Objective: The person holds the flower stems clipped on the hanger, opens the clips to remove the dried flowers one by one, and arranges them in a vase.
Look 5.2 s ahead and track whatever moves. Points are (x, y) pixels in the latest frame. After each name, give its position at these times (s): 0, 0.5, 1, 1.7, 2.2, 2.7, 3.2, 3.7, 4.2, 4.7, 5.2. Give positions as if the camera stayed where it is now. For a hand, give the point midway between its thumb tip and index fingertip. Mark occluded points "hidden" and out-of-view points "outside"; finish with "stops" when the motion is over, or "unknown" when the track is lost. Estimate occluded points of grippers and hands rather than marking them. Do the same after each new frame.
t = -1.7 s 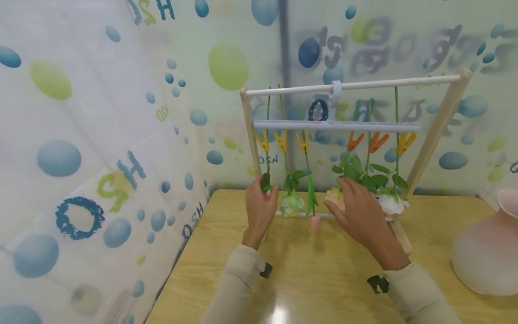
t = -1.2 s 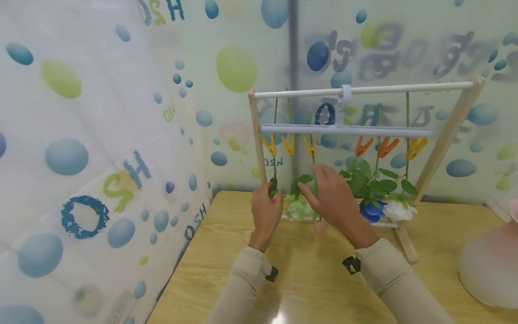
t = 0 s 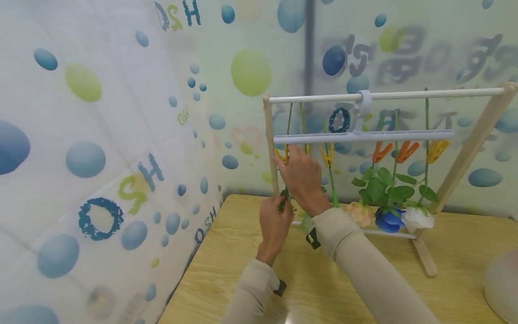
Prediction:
pink rose: (284, 198) (286, 204) (282, 220) (282, 239) (290, 245) (298, 253) (302, 254) (311, 254) (318, 249) (320, 227) (332, 205)
left hand: (285, 200) (288, 205) (283, 223) (279, 244) (281, 250) (289, 256) (291, 256) (300, 256) (309, 253) (296, 220) (293, 200)
right hand: (277, 158) (279, 158) (280, 161) (287, 168) (337, 188) (355, 228) (329, 259) (326, 262) (338, 255) (348, 240) (363, 221)

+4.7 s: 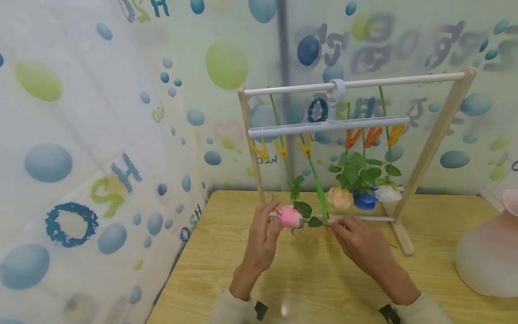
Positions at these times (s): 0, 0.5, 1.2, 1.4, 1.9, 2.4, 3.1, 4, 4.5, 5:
pink rose: (299, 217) (309, 195) (329, 162) (337, 154) (385, 127) (466, 111) outside (503, 174) stops
pale green rose: (295, 187) (295, 187) (292, 193) (290, 193) (293, 194) (294, 193) (294, 193) (293, 193) (289, 193) (287, 194)
left hand: (276, 212) (274, 192) (286, 191) (286, 194) (288, 196) stops
right hand: (327, 228) (340, 209) (361, 180) (372, 168) (430, 142) (498, 146) outside (469, 166) (372, 163) (311, 162)

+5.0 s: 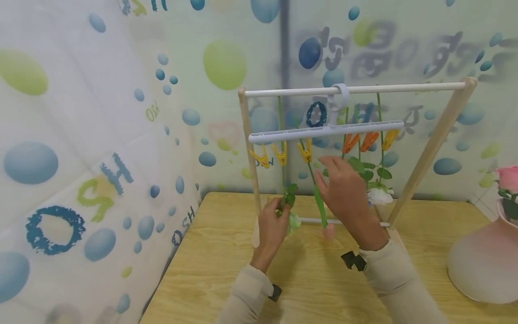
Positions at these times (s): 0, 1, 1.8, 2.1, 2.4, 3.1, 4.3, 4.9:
pale green rose: (289, 200) (290, 207) (288, 222) (289, 233) (288, 236) (294, 240) (302, 267) (317, 257)
left hand: (284, 202) (288, 205) (283, 218) (284, 229) (285, 234) (287, 241) (298, 245) (296, 211)
right hand: (312, 167) (278, 154) (277, 151) (280, 155) (286, 162) (344, 203) (347, 256) (364, 240)

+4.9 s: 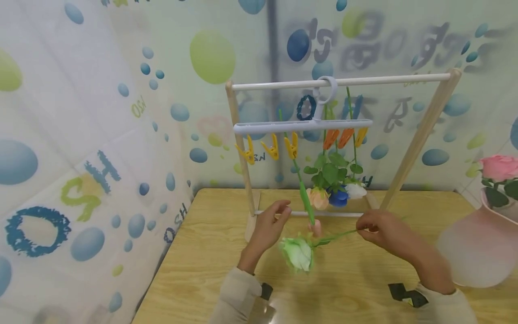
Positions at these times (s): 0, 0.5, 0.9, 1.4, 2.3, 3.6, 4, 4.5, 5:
pale green rose: (308, 250) (315, 179) (347, 135) (405, 96) (486, 112) (489, 155) (486, 152) stops
pink tulip: (308, 202) (308, 202) (304, 201) (307, 198) (303, 199) (301, 200) stops
left hand: (286, 205) (296, 201) (300, 199) (304, 198) (304, 199) (302, 201) stops
right hand: (353, 233) (378, 196) (414, 162) (478, 140) (495, 181) (492, 190) (466, 164) (351, 159) (297, 149)

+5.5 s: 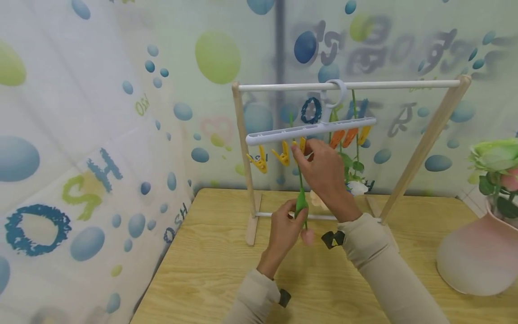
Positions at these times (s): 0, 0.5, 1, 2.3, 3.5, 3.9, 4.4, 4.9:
pink tulip: (302, 203) (295, 212) (284, 225) (282, 223) (323, 188) (370, 153) (435, 116) (476, 112)
peach rose: (316, 200) (316, 200) (316, 200) (316, 200) (316, 200) (316, 200) (341, 191) (339, 188)
left hand: (303, 207) (295, 217) (281, 231) (273, 225) (292, 204) (307, 199) (315, 194) (319, 191)
right hand: (294, 153) (293, 153) (294, 152) (295, 235) (345, 213) (394, 186) (462, 152) (505, 157)

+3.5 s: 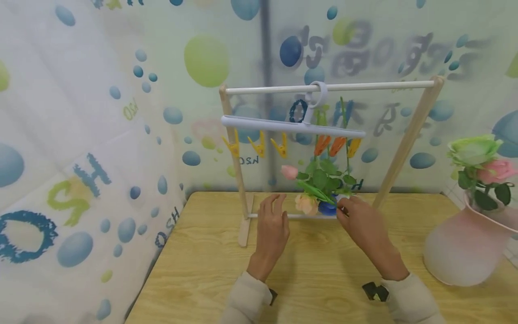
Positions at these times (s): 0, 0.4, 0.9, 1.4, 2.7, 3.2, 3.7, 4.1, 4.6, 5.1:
pink tulip: (312, 187) (354, 152) (411, 115) (448, 110) (482, 184) stops
peach rose: (308, 200) (308, 200) (318, 188) (320, 186) (323, 192) (321, 192) (319, 192) (314, 194) (305, 202) (293, 212)
orange clip: (322, 145) (322, 145) (322, 145) (322, 145) (322, 145) (322, 145) (325, 149) (330, 150) (335, 149) (323, 144)
left hand: (281, 203) (297, 199) (304, 193) (308, 191) (315, 200) (314, 202) (313, 203) (314, 204) (300, 218) (282, 226)
right hand: (333, 210) (377, 182) (437, 148) (475, 152) (500, 185) (398, 161) (325, 152) (322, 149) (325, 149) (326, 152)

